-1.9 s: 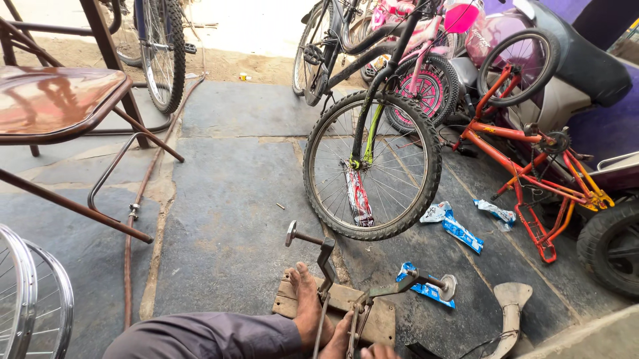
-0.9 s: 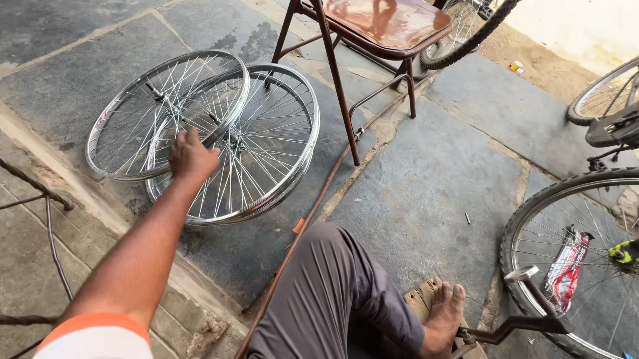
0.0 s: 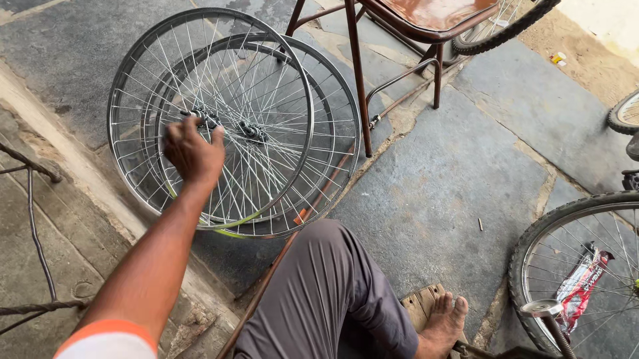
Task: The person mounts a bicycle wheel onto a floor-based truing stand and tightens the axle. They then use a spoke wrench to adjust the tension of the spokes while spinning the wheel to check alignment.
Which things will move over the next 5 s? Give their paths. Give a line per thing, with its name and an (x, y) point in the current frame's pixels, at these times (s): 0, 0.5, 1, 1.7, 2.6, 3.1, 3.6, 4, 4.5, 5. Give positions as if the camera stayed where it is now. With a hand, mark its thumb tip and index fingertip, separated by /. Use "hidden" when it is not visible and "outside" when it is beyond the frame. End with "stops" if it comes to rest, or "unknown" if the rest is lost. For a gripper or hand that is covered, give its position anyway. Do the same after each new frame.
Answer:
chrome spoked bicycle wheel: (208, 118) (205, 123) (175, 135) (407, 172) outside outside outside outside outside outside
left hand: (227, 119)/(190, 115) (211, 137)/(161, 115) (481, 355)/(487, 291) (518, 353)/(477, 326) outside outside outside outside outside outside
right hand: (488, 327)/(452, 290) (472, 294)/(456, 300) (486, 346)/(495, 350) outside outside outside outside outside outside outside

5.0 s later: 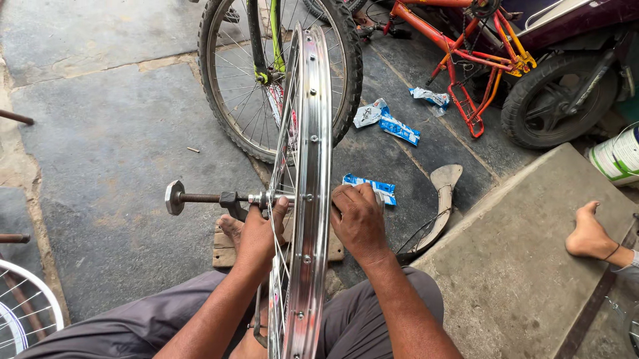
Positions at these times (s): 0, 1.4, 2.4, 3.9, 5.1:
chrome spoked bicycle wheel: (302, 199) (290, 197) (293, 195) (290, 193) (295, 208)
left hand: (283, 198)/(280, 212) (213, 212)/(220, 195) (212, 207)/(215, 197) (216, 182)/(201, 189) (231, 314)/(227, 312)
right hand: (327, 207)/(332, 201) (281, 214)/(291, 184) (284, 213)/(292, 187) (280, 211)/(290, 181) (298, 332)/(297, 310)

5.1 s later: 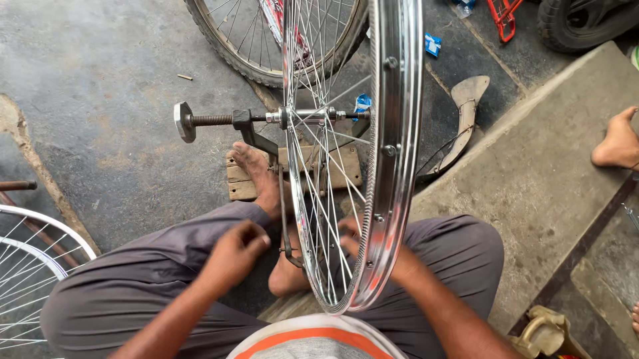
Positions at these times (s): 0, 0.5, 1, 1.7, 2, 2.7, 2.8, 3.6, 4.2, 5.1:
left hand: (267, 239)/(262, 238) (284, 236)/(278, 259) (284, 238)/(284, 240) (221, 174)/(198, 161) (199, 90)/(200, 94) (208, 104)/(211, 120) (205, 93)/(204, 103) (208, 94)/(213, 112) (207, 96)/(212, 110) (221, 102)/(228, 76)
right hand: (337, 250)/(332, 231) (334, 245)/(334, 235) (341, 247)/(337, 240) (401, 173)/(397, 168) (403, 99)/(401, 99) (396, 96)/(393, 118) (401, 88)/(397, 101) (399, 87)/(393, 108) (400, 94)/(391, 107) (370, 116)/(371, 97)

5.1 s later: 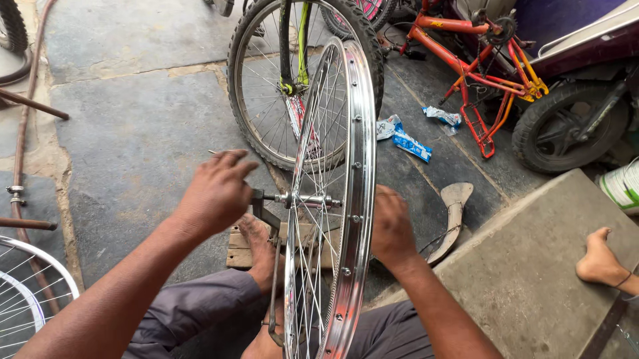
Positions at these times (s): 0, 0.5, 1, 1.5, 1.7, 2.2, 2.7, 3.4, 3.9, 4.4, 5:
chrome spoked bicycle wheel: (327, 200) (327, 200) (325, 205) (327, 219) stops
small round metal spoke wrench: hidden hidden hidden hidden hidden outside outside (406, 264) hidden hidden hidden
left hand: (240, 185)/(250, 166) (271, 202)/(268, 203) (272, 202)/(271, 203) (270, 198)/(269, 201) (267, 202)/(267, 199) (253, 269)/(250, 270) (272, 322)/(262, 335) (274, 322)/(270, 316) (230, 180)/(223, 166) (235, 172)/(224, 175) (234, 166)/(231, 156)
right hand: (358, 212)/(360, 197) (343, 210)/(339, 204) (343, 135)/(335, 117) (313, 317)/(307, 287) (366, 274)/(362, 259) outside (518, 348)/(510, 340) (396, 247)/(399, 240) (386, 200)/(386, 193) (386, 191)/(383, 191) (387, 191)/(383, 186)

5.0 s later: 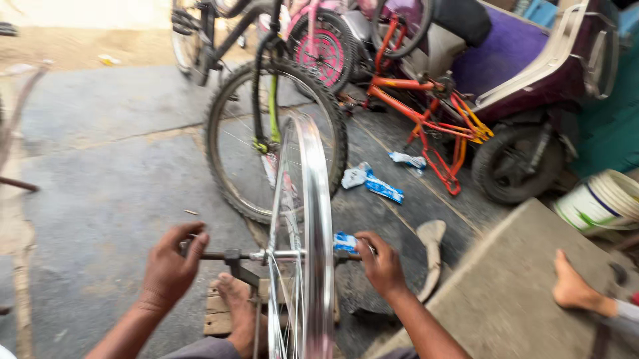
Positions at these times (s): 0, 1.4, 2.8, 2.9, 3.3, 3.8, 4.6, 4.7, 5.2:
left hand: (205, 230)/(202, 220) outside outside outside outside (221, 341)/(208, 324) (209, 236)/(203, 268) (213, 236)/(209, 260) (208, 233)/(208, 251)
right hand: (359, 240)/(356, 235) outside outside outside outside (362, 320)/(356, 313) (357, 238)/(349, 247) stops

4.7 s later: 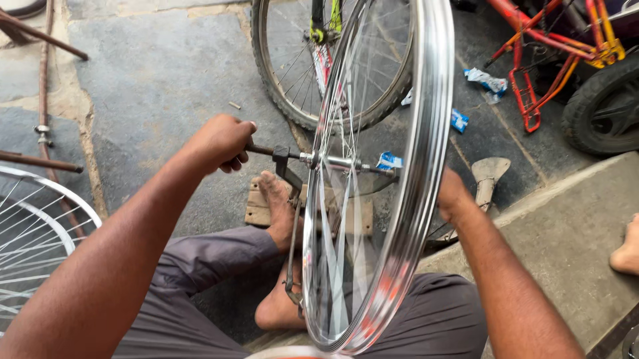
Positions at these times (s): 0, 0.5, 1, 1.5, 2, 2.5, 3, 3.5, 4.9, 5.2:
left hand: (259, 124)/(254, 150) (254, 120)/(253, 139) (280, 261)/(275, 261) (295, 259)/(283, 281) (276, 229)/(272, 233) (252, 109)/(258, 120) (221, 115)/(237, 122) (298, 274)/(290, 285) (302, 338)/(298, 313) (302, 341)/(301, 324)
right hand: (418, 154)/(409, 159) (418, 150)/(407, 163) (441, 185)/(423, 184) (432, 199)/(417, 194) (447, 175)/(438, 163) (430, 157)/(416, 152) (453, 167)/(431, 176) (329, 285)/(333, 271) (332, 276)/(331, 273) (337, 275)/(333, 272)

